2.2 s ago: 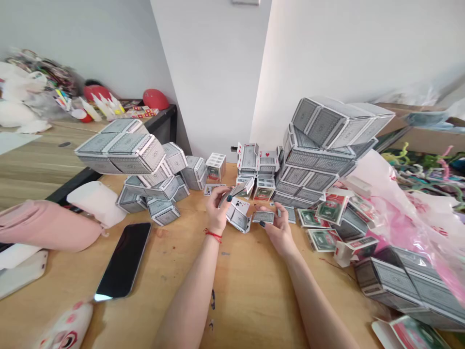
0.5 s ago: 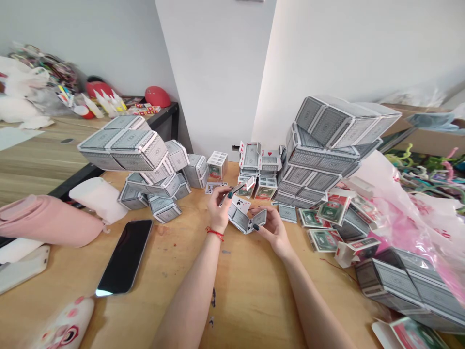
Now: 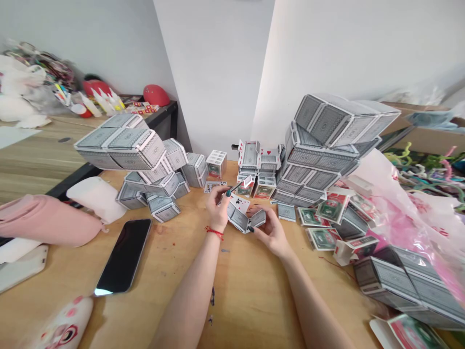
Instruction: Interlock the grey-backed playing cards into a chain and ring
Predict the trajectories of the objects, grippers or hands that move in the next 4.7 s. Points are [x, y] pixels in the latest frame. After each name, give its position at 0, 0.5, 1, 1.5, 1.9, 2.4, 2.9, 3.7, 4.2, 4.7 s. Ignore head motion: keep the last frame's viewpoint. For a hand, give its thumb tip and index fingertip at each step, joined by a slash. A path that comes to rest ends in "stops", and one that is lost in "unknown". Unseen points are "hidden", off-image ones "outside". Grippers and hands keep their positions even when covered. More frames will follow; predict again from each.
folded grey-backed card: [257, 219] [255, 220] [255, 220] [258, 219] [257, 220] [255, 220] [256, 220] [253, 218] [246, 221] [246, 221]
left hand: [228, 194]/[229, 189] [226, 192]/[226, 189] [224, 191]/[225, 188] [224, 191]/[225, 188] [224, 191]/[226, 188] [223, 190]/[225, 189] [229, 194]/[229, 189] [217, 190]/[229, 187] [198, 189]/[218, 185] [198, 190]/[218, 186]
right hand: [254, 229]/[257, 208] [249, 233]/[252, 211] [250, 231]/[253, 210] [251, 231]/[257, 209] [252, 231]/[254, 212] [251, 232]/[254, 209] [251, 231]/[255, 211] [250, 225]/[252, 209] [244, 228]/[245, 211] [242, 229]/[244, 211]

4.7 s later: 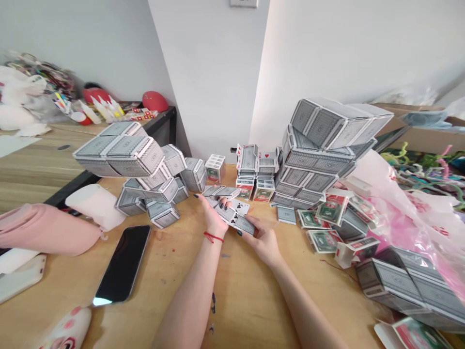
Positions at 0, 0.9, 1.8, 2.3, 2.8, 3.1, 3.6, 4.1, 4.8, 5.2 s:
chain of grey-backed playing cards: [228, 208] [229, 209] [230, 209] [231, 208] [236, 208] [236, 208] [232, 208] [220, 211] [220, 213] [224, 216]
left hand: [197, 195]/[217, 190] [199, 196]/[218, 191] [204, 195]/[223, 195] [207, 195]/[226, 190] [224, 193]/[235, 191] [223, 193]/[236, 191] [213, 191]/[231, 191] [201, 189]/[212, 186] [209, 188]/[219, 187] [221, 191]/[226, 193]
right hand: [242, 233]/[243, 215] [242, 234]/[245, 216] [241, 234]/[242, 219] [241, 235]/[240, 222] [241, 236]/[237, 229] [241, 236]/[237, 230] [241, 234]/[242, 221] [251, 220]/[243, 216] [237, 215]/[240, 203] [273, 220]/[274, 213]

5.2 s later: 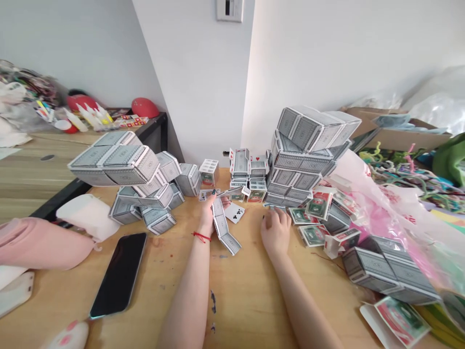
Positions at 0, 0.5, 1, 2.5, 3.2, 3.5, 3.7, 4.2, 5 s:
chain of grey-backed playing cards: [220, 218] [221, 220] [223, 219] [226, 224] [228, 228] [228, 231] [226, 236] [226, 250] [234, 246]
folded grey-backed card: [274, 212] [268, 211] [252, 216] hidden [259, 217] [265, 215] [266, 215] [258, 216] [259, 215]
left hand: [216, 194]/[221, 196] [216, 194]/[221, 196] [220, 194]/[222, 199] [229, 200]/[228, 215] [233, 203]/[232, 217] [235, 207]/[235, 218] [234, 210]/[238, 216] [243, 213]/[247, 206] [242, 209]/[244, 203]

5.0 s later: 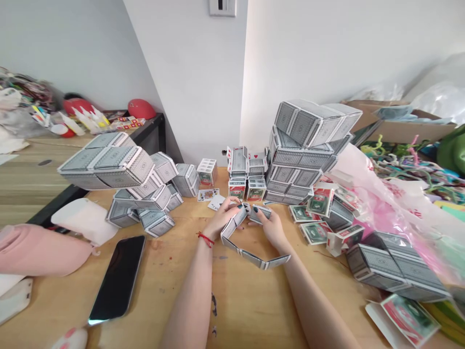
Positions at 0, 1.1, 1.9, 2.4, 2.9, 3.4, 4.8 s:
right hand: [257, 210]/[254, 209] [266, 206]/[257, 207] [257, 214]/[255, 207] [257, 214]/[256, 207] [257, 213]/[257, 208] [257, 214]/[256, 210] [257, 217]/[255, 214]

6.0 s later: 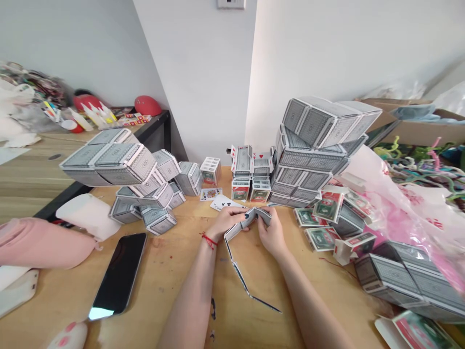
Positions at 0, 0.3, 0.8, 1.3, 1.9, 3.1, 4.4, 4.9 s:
chain of grey-backed playing cards: [232, 258] [233, 253] [230, 256] [233, 252] [238, 245] [232, 223] [242, 244] [240, 257]
left hand: [249, 218]/[254, 212] [247, 218]/[253, 213] [246, 219]/[253, 217] [248, 219]/[254, 214] [243, 210]/[246, 193] [221, 199]/[222, 189] [217, 199]/[228, 206] [237, 216]/[225, 198]

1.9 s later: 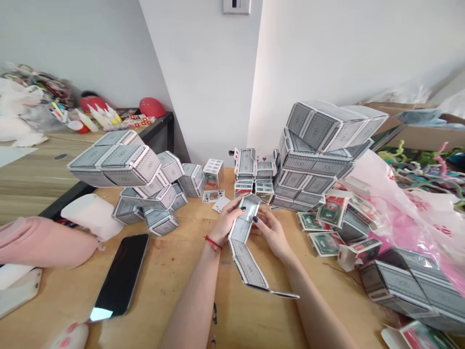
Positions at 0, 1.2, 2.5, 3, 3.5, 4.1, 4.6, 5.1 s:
chain of grey-backed playing cards: [240, 248] [234, 226] [244, 247] [242, 261] [243, 261] [245, 265] [245, 265] [231, 256]
black-suit playing card: hidden [237, 213] [237, 213] [237, 213] [234, 208] [246, 211] [256, 206] [260, 210]
left hand: [246, 213]/[249, 196] [224, 201]/[224, 191] [220, 201]/[230, 208] [239, 219]/[227, 200] [239, 214]/[229, 194] [245, 212]/[242, 198] [228, 224]/[234, 211] [234, 220]/[237, 215]
right hand: [257, 219]/[255, 210] [261, 226]/[256, 215] [264, 218]/[257, 220] [266, 216]/[260, 221] [267, 213]/[261, 219] [259, 222]/[253, 214] [263, 218]/[261, 211] [267, 214]/[273, 207]

